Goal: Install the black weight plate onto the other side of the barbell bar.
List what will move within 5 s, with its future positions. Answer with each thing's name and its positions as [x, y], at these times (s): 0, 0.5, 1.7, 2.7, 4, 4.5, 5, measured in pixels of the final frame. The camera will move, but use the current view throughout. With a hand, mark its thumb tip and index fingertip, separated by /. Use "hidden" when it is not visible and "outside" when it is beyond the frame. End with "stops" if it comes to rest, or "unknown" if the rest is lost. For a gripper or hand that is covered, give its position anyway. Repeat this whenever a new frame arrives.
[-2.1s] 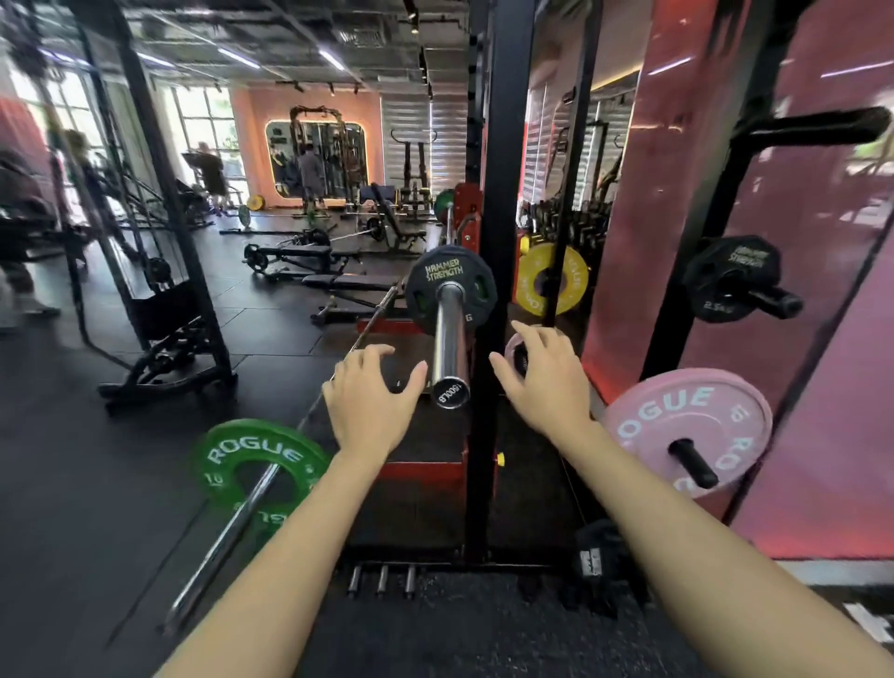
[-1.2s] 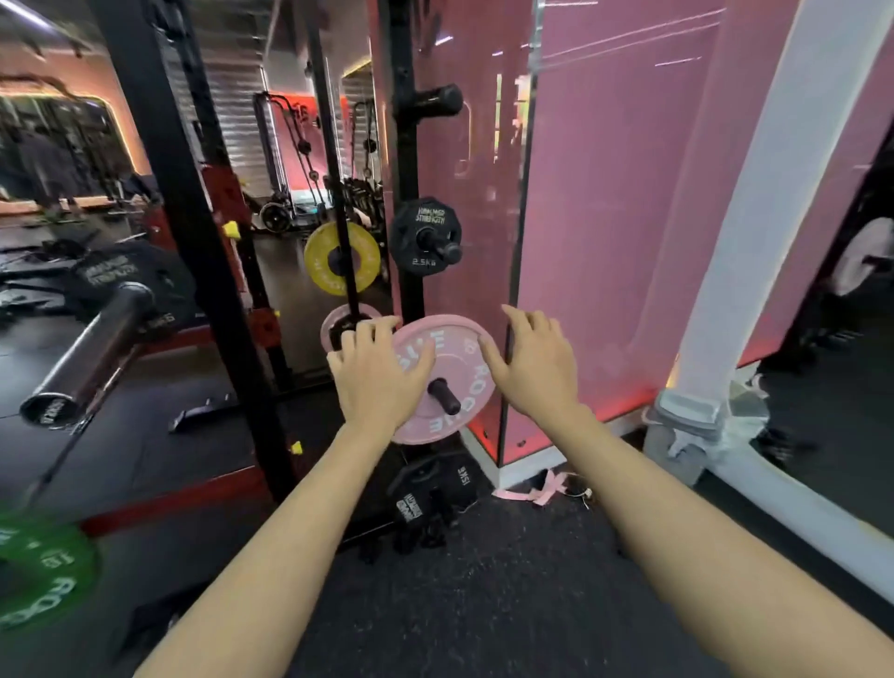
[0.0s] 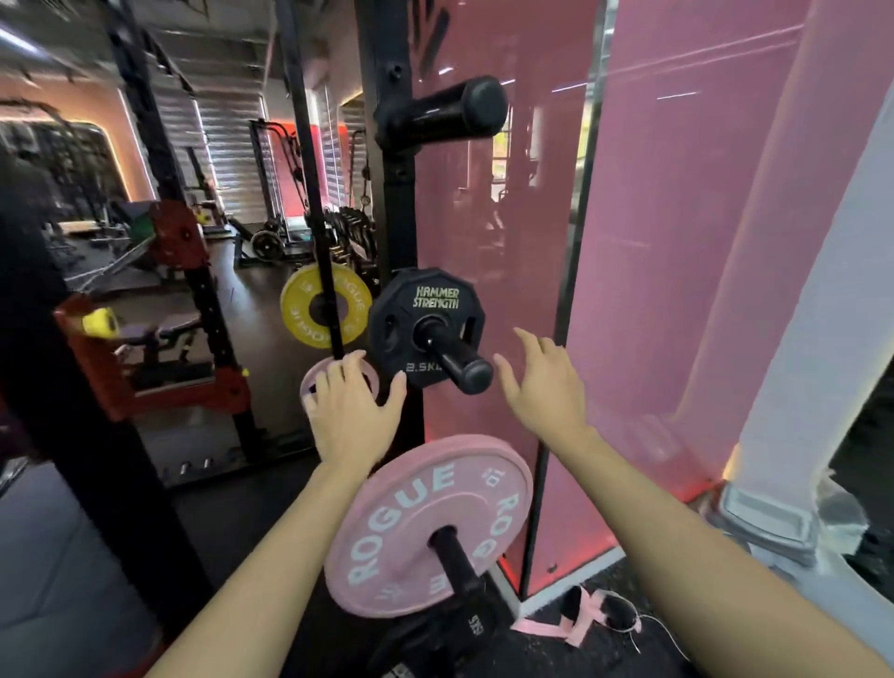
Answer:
black 2.5 kg weight plate: [426, 328] [424, 329] [532, 509] hidden outside outside outside
left hand: [396, 373]/[361, 359] [382, 333]/[360, 310] [454, 538]/[413, 525] unknown
right hand: [502, 356]/[520, 331] [466, 326]/[474, 307] [634, 486]/[627, 429] unknown

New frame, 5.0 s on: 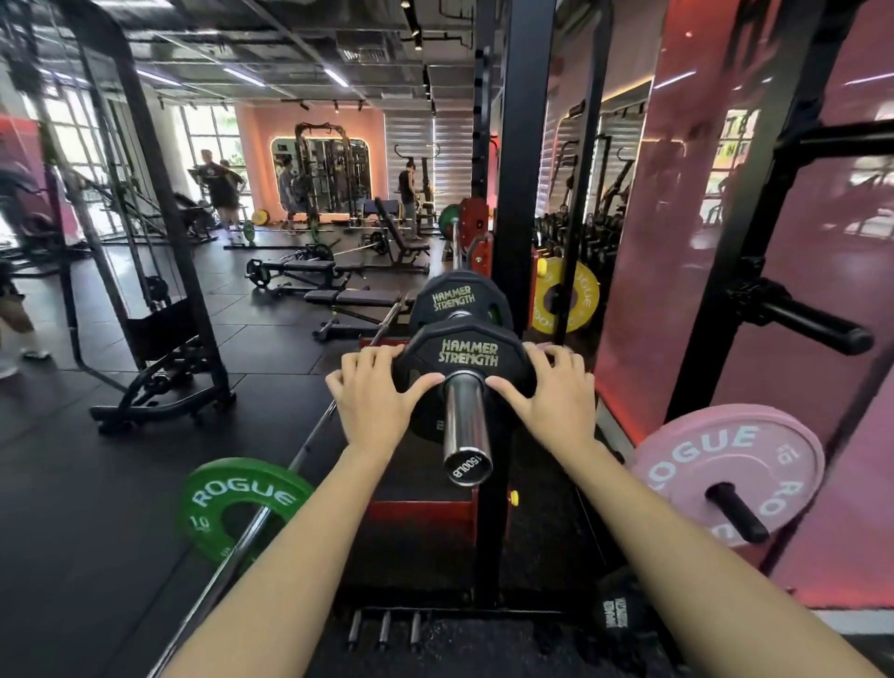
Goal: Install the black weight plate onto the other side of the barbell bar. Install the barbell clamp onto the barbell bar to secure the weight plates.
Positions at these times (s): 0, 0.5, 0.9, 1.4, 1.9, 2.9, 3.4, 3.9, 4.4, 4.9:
black 2.5 kg weight plate: [464, 380] [461, 331] stops
black barbell clamp: [758, 302] [758, 302] [758, 302] [758, 302] [758, 302] [758, 302] [758, 302] [758, 302] [762, 303] [845, 338]
left hand: [438, 373]/[396, 358] [446, 317]/[409, 300] [445, 317]/[395, 303] [431, 382]/[380, 360] [509, 445]/[435, 402] outside/[882, 410] [821, 358]/[774, 315] [758, 331]/[743, 276] [747, 321]/[737, 290] [815, 363]/[801, 322]
right hand: [494, 377]/[529, 349] [484, 322]/[521, 299] [483, 316]/[521, 290] [498, 371]/[526, 338] [585, 434]/[610, 375] outside outside [807, 329]/[821, 290] [796, 319]/[787, 287] [853, 369]/[870, 318]

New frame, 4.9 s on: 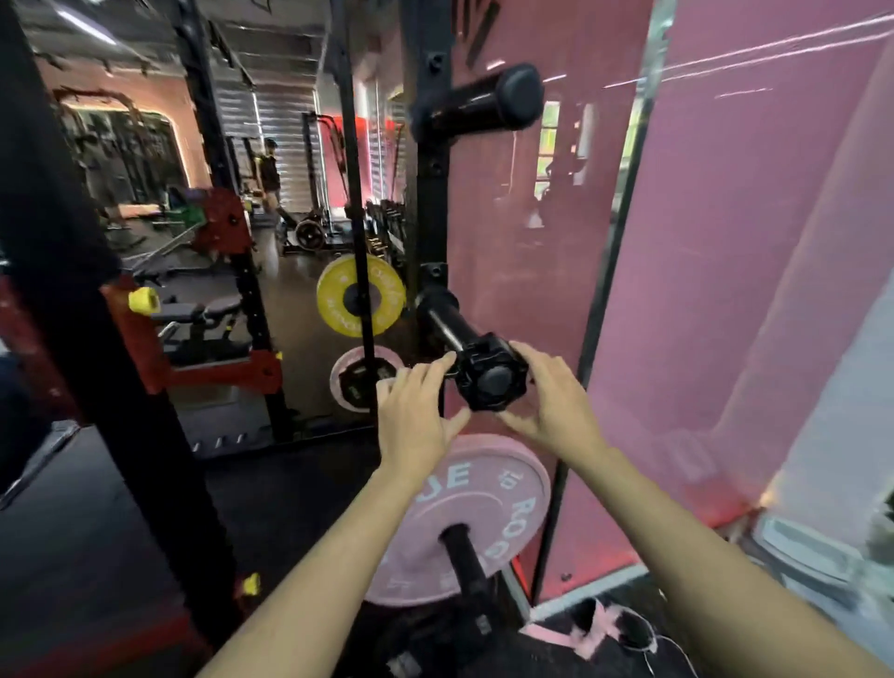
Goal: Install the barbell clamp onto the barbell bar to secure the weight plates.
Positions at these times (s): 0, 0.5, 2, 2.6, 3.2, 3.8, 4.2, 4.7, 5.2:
black barbell clamp: [490, 373] [510, 450] outside outside outside outside outside outside outside
left hand: [464, 409]/[446, 358] [478, 494]/[448, 416] outside outside outside outside outside outside outside
right hand: [497, 414]/[509, 346] [523, 511]/[547, 408] outside outside outside outside outside outside outside

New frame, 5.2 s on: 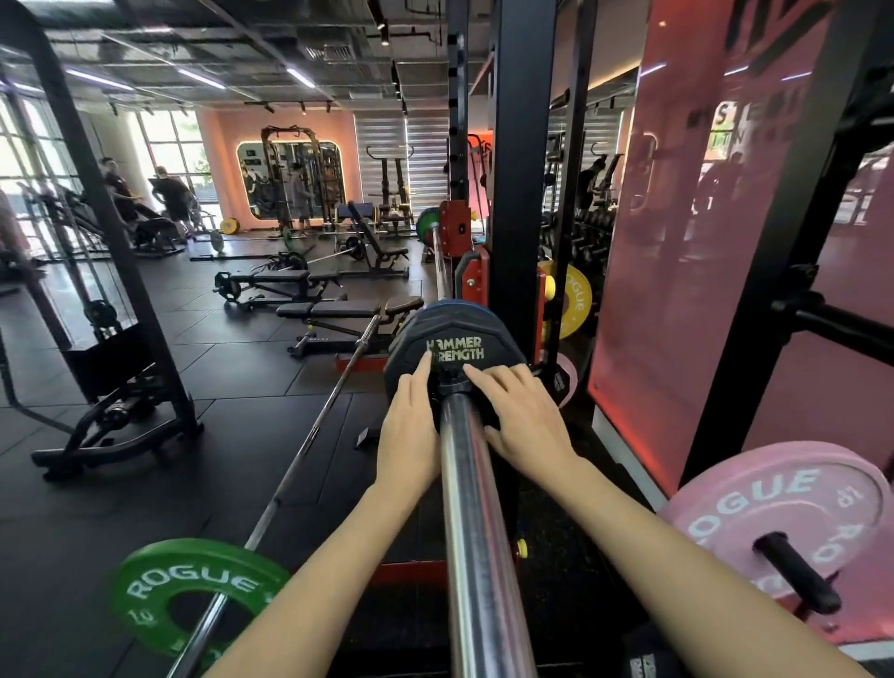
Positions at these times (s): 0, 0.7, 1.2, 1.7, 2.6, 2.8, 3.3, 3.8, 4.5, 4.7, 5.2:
black barbell clamp: [454, 391] [459, 394] [458, 391] [458, 397] [445, 420] [445, 420] [445, 420] hidden hidden hidden hidden
left hand: [449, 410]/[424, 350] [439, 410]/[451, 350] [451, 421]/[438, 363] [445, 425]/[439, 365] [459, 667]/[413, 503] outside/[380, 605] unknown
right hand: [486, 427]/[472, 364] [480, 427]/[466, 344] [482, 429]/[473, 355] [482, 431]/[477, 367] [532, 658]/[571, 517] outside/[592, 640] outside unknown

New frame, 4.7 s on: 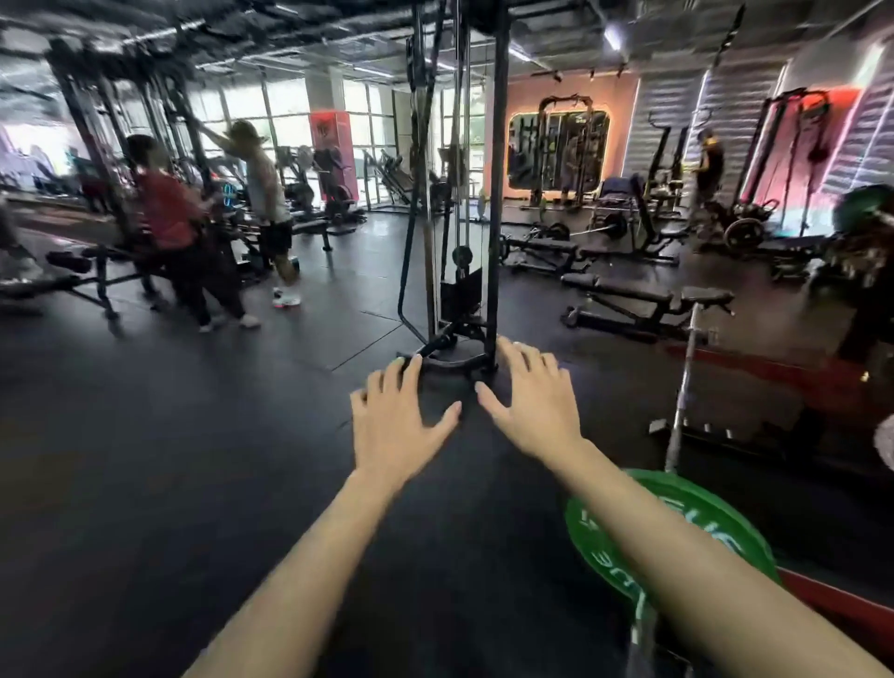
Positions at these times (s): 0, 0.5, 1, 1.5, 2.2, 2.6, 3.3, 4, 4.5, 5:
left hand: [455, 402]/[413, 357] [443, 301]/[422, 279] [490, 249]/[480, 235] [544, 229]/[536, 220] [594, 213]/[591, 210] [624, 211]/[622, 207] [696, 204]/[698, 203] [796, 205]/[803, 201] [860, 206]/[873, 199] outside
right hand: [482, 384]/[505, 341] [462, 297]/[480, 278] [505, 248]/[523, 235] [557, 227]/[571, 219] [604, 212]/[617, 207] [636, 212]/[647, 208] [703, 203]/[715, 204] [802, 204]/[816, 204] [863, 205]/[880, 204] outside

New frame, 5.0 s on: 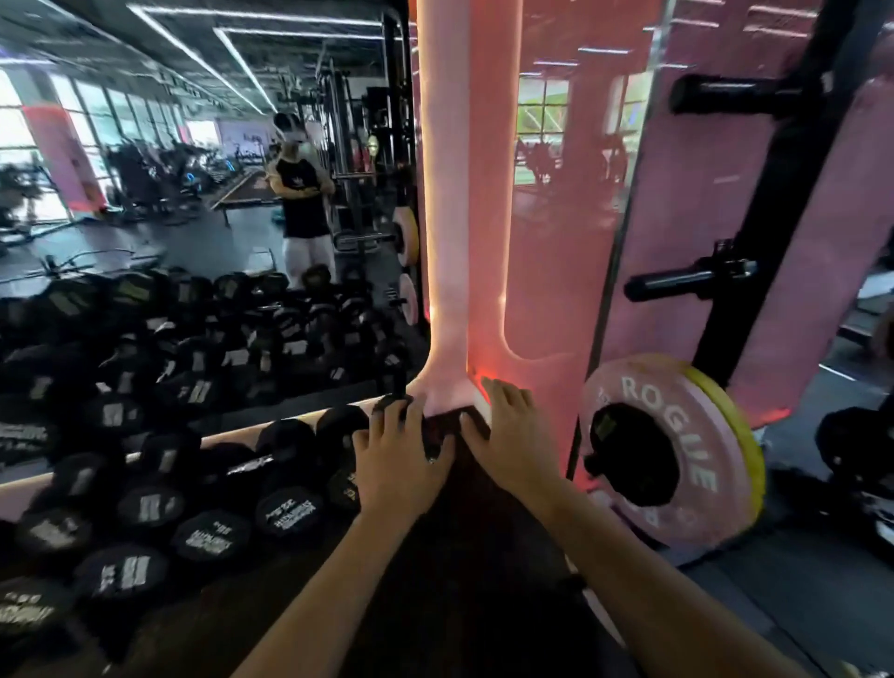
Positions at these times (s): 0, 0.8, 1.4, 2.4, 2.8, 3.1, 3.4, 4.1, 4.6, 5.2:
black barbell clamp: [724, 275] [724, 275] [715, 277] [649, 304] [633, 359] [690, 492] outside outside outside outside
left hand: [448, 436]/[418, 398] [604, 321]/[601, 285] [661, 295]/[678, 251] [622, 318]/[628, 281] [597, 372]/[606, 328] [622, 493]/[653, 432] [703, 657]/[772, 575] outside outside outside
right hand: [468, 416]/[487, 387] [633, 318]/[673, 288] [697, 302]/[735, 260] [626, 311]/[657, 272] [601, 370]/[639, 324] [622, 501]/[705, 462] [706, 667]/outside outside outside outside

